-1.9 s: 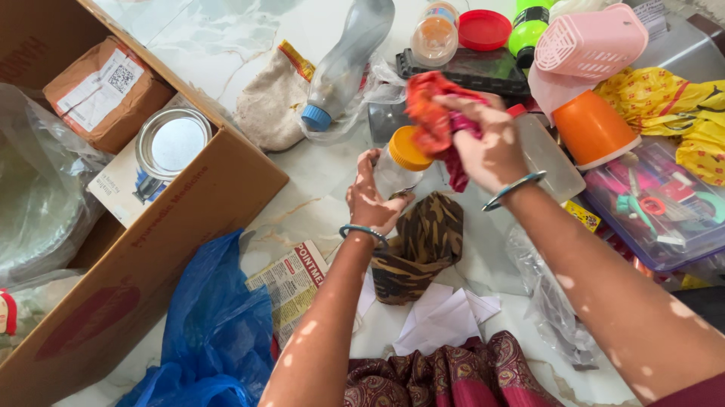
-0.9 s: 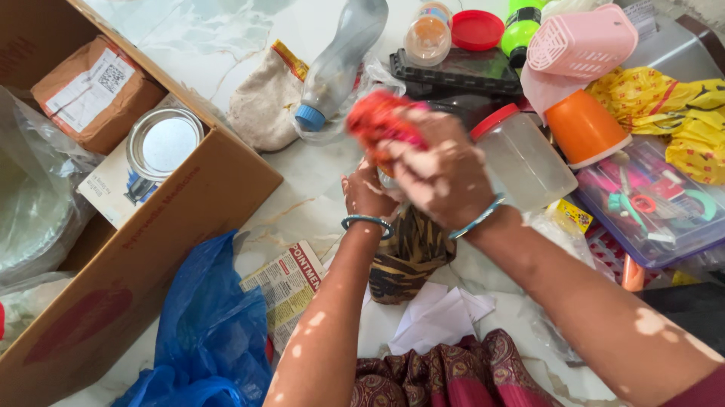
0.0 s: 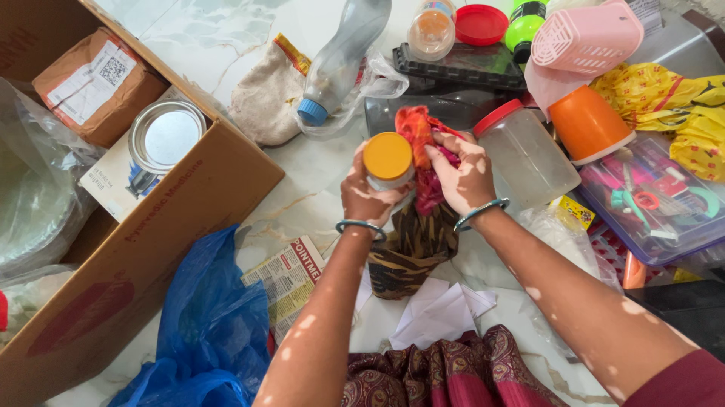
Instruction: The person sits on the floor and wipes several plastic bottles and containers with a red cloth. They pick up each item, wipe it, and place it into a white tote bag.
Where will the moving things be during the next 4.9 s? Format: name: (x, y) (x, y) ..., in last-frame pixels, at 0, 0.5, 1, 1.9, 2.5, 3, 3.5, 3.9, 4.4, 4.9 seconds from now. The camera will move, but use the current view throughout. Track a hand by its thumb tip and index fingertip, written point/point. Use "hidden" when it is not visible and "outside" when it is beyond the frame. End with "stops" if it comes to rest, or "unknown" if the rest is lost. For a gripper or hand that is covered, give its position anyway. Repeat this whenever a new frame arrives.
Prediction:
clear jar with yellow lid: (387, 164) (343, 190) (357, 194) (382, 202) (413, 187) (406, 187) (407, 181) (402, 172) (336, 129) (399, 115)
red and pink cloth: (424, 153) (384, 162) (375, 174) (393, 165) (361, 177) (461, 152) (431, 154) (444, 130) (395, 167) (443, 171)
left hand: (413, 181)/(375, 142) (350, 204)/(325, 174) (382, 216)/(363, 187) (379, 221)/(363, 185) (388, 226)/(361, 197) (395, 221)/(366, 175) (414, 207)/(393, 149) (418, 178)/(386, 145) (341, 129)/(349, 137) (429, 139)/(396, 116)
right hand: (430, 148)/(433, 134) (391, 181)/(379, 161) (391, 202)/(378, 183) (408, 187)/(394, 171) (381, 208)/(354, 180) (463, 146)/(467, 125) (445, 155)/(446, 140) (456, 124)/(457, 102) (409, 179)/(418, 149) (463, 135)/(430, 136)

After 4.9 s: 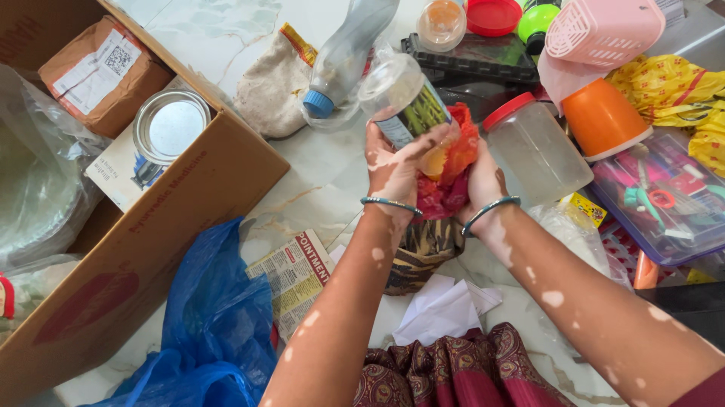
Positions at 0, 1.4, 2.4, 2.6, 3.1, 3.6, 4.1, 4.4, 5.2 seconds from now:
clear jar with yellow lid: (406, 110) (368, 120) outside outside outside outside outside outside outside
red and pink cloth: (450, 167) (436, 163) (428, 165) stops
left hand: (437, 134)/(403, 110) (399, 133)/(349, 122) outside outside outside outside outside outside (488, 185)/(483, 167)
right hand: (471, 131)/(438, 131) (458, 142)/(453, 137) outside outside outside outside outside outside (639, 185)/(620, 165)

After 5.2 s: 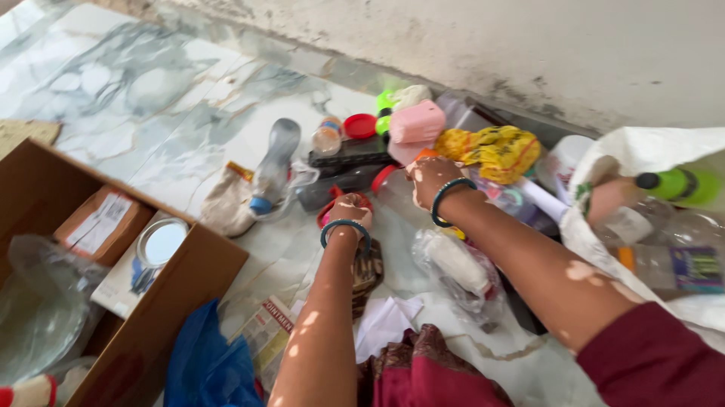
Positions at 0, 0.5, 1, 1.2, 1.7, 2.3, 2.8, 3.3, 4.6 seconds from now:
red and pink cloth: (340, 208) (337, 202) (342, 201) (373, 171) (382, 183) (379, 171) (322, 212) (355, 205) (364, 199)
clear jar with red lid: (399, 191) (399, 191) (399, 191) (399, 191) (381, 210) (329, 215) (324, 220) (319, 226) (322, 210)
left hand: (362, 213)/(361, 205) (347, 223)/(332, 216) (331, 222)/(329, 207) (345, 217)/(342, 208) (398, 214)/(360, 214) (340, 232)/(301, 210) (326, 252)/(303, 231) (333, 257)/(298, 223) (336, 238)/(305, 205)
right hand: (417, 187)/(409, 181) (344, 227)/(334, 196) (348, 209)/(344, 192) (380, 166)/(386, 156) (394, 175)/(388, 180) (387, 158)/(381, 152) (309, 247)/(296, 225) (354, 199)/(349, 187) (351, 185)/(359, 180)

